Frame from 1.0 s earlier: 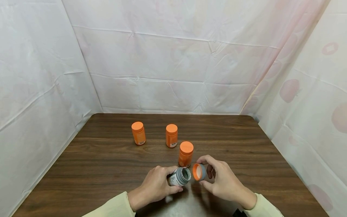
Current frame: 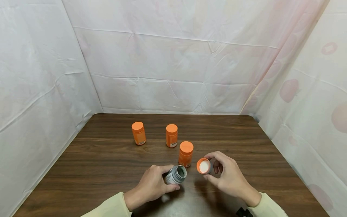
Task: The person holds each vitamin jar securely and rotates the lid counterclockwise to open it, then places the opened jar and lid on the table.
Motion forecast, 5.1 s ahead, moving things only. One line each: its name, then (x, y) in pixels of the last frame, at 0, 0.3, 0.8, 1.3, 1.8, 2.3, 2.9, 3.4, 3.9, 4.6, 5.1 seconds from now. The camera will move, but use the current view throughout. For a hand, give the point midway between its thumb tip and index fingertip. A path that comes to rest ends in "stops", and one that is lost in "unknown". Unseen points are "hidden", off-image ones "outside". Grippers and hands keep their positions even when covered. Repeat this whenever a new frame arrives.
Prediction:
gray vitamin jar: (176, 175) (173, 173) (169, 171) (167, 170) (165, 169) (165, 169) (164, 168) (162, 167) (159, 164) (150, 159) (142, 155)
gray lid with orange and white inside: (204, 166) (207, 162) (211, 157) (215, 152) (219, 148) (220, 149) (220, 152) stops
left hand: (179, 184) (176, 180) (173, 179) (171, 177) (169, 175) (169, 175) (167, 173) (166, 172) (163, 168) (153, 161) (144, 157)
right hand: (204, 170) (207, 166) (212, 160) (216, 155) (220, 150) (221, 152) (222, 155) (222, 156) (218, 152) (209, 158) (204, 165)

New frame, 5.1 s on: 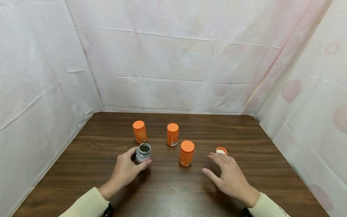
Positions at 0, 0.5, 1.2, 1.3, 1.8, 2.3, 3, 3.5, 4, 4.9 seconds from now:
gray vitamin jar: (143, 154) (135, 149) (126, 142) (124, 141) (119, 139) (114, 139) stops
left hand: (145, 156) (137, 151) (126, 143) (124, 142) (118, 139) (112, 139) (109, 137) (111, 130) (123, 128) (136, 135)
right hand: (205, 165) (203, 170) (199, 175) (198, 175) (198, 177) stops

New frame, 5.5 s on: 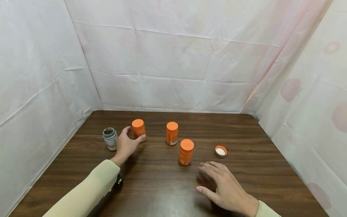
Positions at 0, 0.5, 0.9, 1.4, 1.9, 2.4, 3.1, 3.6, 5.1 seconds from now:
orange vitamin jar with orange lid: (139, 130) (139, 131) (139, 130) (139, 131) (140, 134) (145, 140) (150, 147) (153, 153) (166, 165)
left hand: (135, 131) (137, 130) (137, 129) (138, 131) (140, 134) (144, 139) (149, 147) (153, 153) (167, 166)
right hand: (197, 180) (197, 180) (197, 181) (199, 180) (200, 177) (202, 176) (202, 175) (200, 175) (193, 175)

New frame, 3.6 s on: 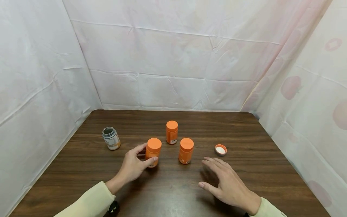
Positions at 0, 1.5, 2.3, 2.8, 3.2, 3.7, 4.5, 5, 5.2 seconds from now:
orange vitamin jar with orange lid: (153, 152) (166, 164) (171, 170) (173, 173) (176, 175) (178, 176) (179, 179) stops
left hand: (152, 152) (167, 165) (174, 172) (176, 176) (178, 179) (180, 180) (181, 183) stops
right hand: (200, 174) (193, 174) (190, 174) (186, 175) (184, 175) (183, 175) (183, 177) stops

